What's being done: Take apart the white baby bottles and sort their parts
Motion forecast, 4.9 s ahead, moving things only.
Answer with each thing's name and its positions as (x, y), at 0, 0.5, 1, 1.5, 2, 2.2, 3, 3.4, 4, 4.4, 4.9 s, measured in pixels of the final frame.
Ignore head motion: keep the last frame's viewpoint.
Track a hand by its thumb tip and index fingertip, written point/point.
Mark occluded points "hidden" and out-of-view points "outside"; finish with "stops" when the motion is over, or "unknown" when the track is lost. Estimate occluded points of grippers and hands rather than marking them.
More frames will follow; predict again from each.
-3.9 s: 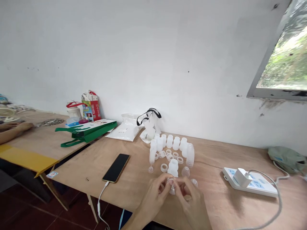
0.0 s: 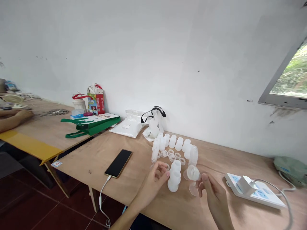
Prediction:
tall white baby bottle: (174, 181) (176, 182) (181, 187) (175, 180) (171, 181) (169, 180) (168, 182) (167, 183) (170, 182) stops
white screw ring with clear nipple: (193, 173) (188, 173) (185, 182) (188, 178) (185, 181) (183, 181) (182, 183) (181, 184) (183, 182) stops
left hand: (169, 172)/(167, 169) (178, 193)/(176, 176) (184, 198)/(184, 181) (178, 191)/(173, 173) (174, 193)/(171, 174) (173, 191)/(170, 174) (172, 194)/(171, 176) (172, 194)/(170, 176) (174, 196)/(173, 172) (173, 194)/(172, 170) (174, 193)/(173, 172)
right hand: (203, 175)/(197, 185) (195, 175)/(193, 176) (190, 180)/(187, 181) (194, 179)/(190, 180) (189, 182)/(184, 176) (186, 183)/(183, 178) (184, 182)/(181, 185) (184, 184)/(181, 186) (186, 179)/(187, 193) (185, 180)/(186, 192) (186, 177)/(186, 195)

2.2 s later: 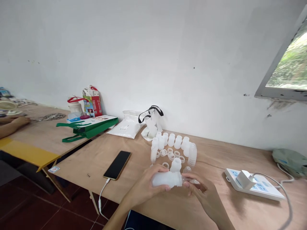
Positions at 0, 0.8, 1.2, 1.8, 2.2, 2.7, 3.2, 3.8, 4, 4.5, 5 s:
tall white baby bottle: (166, 180) (165, 182) (164, 182) (168, 181) (168, 182) (168, 181) (152, 161) (153, 164) (158, 171) (161, 176) (174, 172)
white screw ring with clear nipple: (181, 180) (180, 182) (180, 183) (182, 181) (181, 181) (182, 181) (165, 155) (167, 162) (173, 171) (176, 179) (189, 172)
clear dome bottle cap: (194, 187) (194, 187) (194, 187) (194, 187) (194, 187) (194, 187) (194, 187) (192, 171) (187, 172) (182, 180) (194, 172)
left hand: (171, 190)/(169, 173) (171, 194)/(169, 175) (170, 194)/(169, 175) (173, 195)/(171, 171) (172, 193)/(170, 169) (172, 192)/(172, 171) (156, 164)/(151, 157) (155, 164)/(152, 159) (162, 173)/(159, 165) (165, 177)/(159, 169) (169, 182)/(168, 164)
right hand: (185, 182)/(182, 177) (183, 180)/(180, 183) (183, 182)/(180, 185) (184, 177)/(186, 191) (184, 178)/(186, 190) (184, 175)/(185, 193) (196, 178)/(197, 179) (197, 174)/(195, 165) (192, 178)/(190, 168) (182, 182)/(180, 175) (196, 172)/(193, 166)

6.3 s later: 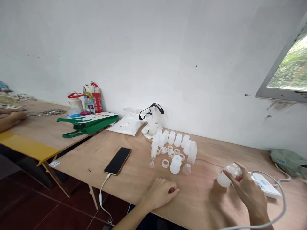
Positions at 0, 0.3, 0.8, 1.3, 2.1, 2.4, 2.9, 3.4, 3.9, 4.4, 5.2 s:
clear silicone nipple: (152, 164) (152, 164) (152, 164) (152, 164) (152, 164) (152, 164) (152, 164) (152, 164) (152, 164) (152, 164) (158, 168)
left hand: (177, 191)/(172, 197) (177, 191)/(172, 196) (177, 191)/(172, 197) (165, 183)/(169, 180) (165, 183)/(170, 181) (165, 183)/(170, 181) (165, 183)/(169, 181) (166, 183)/(170, 181) (160, 176)/(163, 163) (162, 174)/(164, 158) (167, 167)/(165, 172)
right hand: (226, 168)/(233, 165) (229, 168)/(238, 166) (223, 164)/(239, 162) (170, 181)/(168, 182) (170, 180)/(168, 183) (169, 179)/(168, 182) (169, 179)/(168, 182) (170, 180)/(168, 183) (168, 180)/(166, 181) (168, 182)/(165, 179) (167, 180)/(166, 178)

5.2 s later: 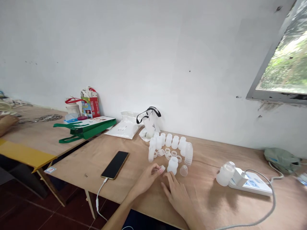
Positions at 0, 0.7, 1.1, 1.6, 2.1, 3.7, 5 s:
white screw ring: (162, 169) (164, 165) (163, 164) (163, 166) (163, 167) (168, 172) (170, 175)
clear silicone nipple: (155, 171) (166, 173) (169, 171) (169, 173) (169, 176) hidden (169, 176)
left hand: (164, 169)/(162, 174) (162, 164)/(165, 169) (161, 163)/(162, 167) (162, 163)/(162, 171) (160, 163)/(162, 170) (168, 170)/(177, 175) (170, 173)/(177, 176)
right hand: (165, 182)/(164, 180) (171, 178)/(166, 172) (171, 177)/(169, 179) (169, 176)/(170, 171) (168, 179)/(167, 173) unknown

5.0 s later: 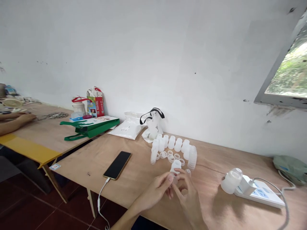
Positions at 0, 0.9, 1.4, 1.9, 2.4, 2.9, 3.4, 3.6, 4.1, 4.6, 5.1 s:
short white baby bottle: (177, 165) (177, 165) (177, 165) (177, 165) (177, 165) (177, 165) (177, 165) (177, 165) (177, 165) (177, 165) (169, 171)
white screw ring: (173, 178) (175, 184) (176, 184) (174, 184) (175, 186) (174, 185) (172, 183) (171, 182) (170, 179) (182, 171) (165, 180)
clear silicone nipple: (173, 180) (174, 185) (175, 185) (174, 185) (174, 188) (174, 186) (172, 186) (171, 183) (171, 180) (185, 173) (169, 182)
left hand: (174, 176)/(181, 179) (180, 183)/(186, 188) (181, 183)/(187, 188) (177, 179)/(181, 189) (177, 181)/(182, 189) (180, 189)/(183, 189) (175, 184)/(181, 183) (174, 181)/(178, 182) (171, 175)/(171, 175) (168, 170)/(167, 169) (171, 181)/(169, 164)
right hand: (173, 181)/(173, 181) (173, 180)/(173, 185) (174, 179)/(173, 182) (171, 183)/(168, 178) (173, 180)/(167, 176) (172, 182)/(167, 176) (171, 182)/(168, 175) (173, 180)/(170, 174) (176, 177)/(171, 172) (183, 175)/(183, 177) (171, 183)/(173, 185)

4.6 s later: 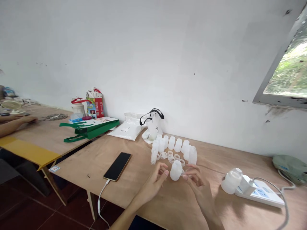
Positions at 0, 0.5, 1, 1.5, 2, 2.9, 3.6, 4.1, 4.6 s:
short white baby bottle: (176, 171) (170, 172) (163, 170) (166, 181) (168, 186) (167, 185) (163, 182) (166, 186) (167, 182)
white screw ring: (182, 172) (166, 181) (180, 170) (176, 180) (178, 186) (176, 187) (174, 184) (175, 188) (165, 176)
clear silicone nipple: (185, 174) (170, 183) (185, 173) (180, 180) (181, 187) hidden (179, 184) (181, 188) (164, 172)
left hand: (168, 172)/(168, 170) (172, 182)/(169, 165) (168, 174)/(167, 162) (175, 194)/(172, 178) (173, 200)/(169, 180) (174, 199)/(173, 180) (174, 194)/(171, 182) (178, 202)/(175, 186) (174, 187)/(171, 173)
right hand: (183, 176)/(183, 178) (172, 184)/(174, 187) (187, 175)/(184, 176) (179, 185)/(177, 177) (178, 176)/(177, 191) (176, 176)/(171, 183) (171, 186)/(172, 179) (175, 185)/(171, 184) (172, 181)/(175, 165)

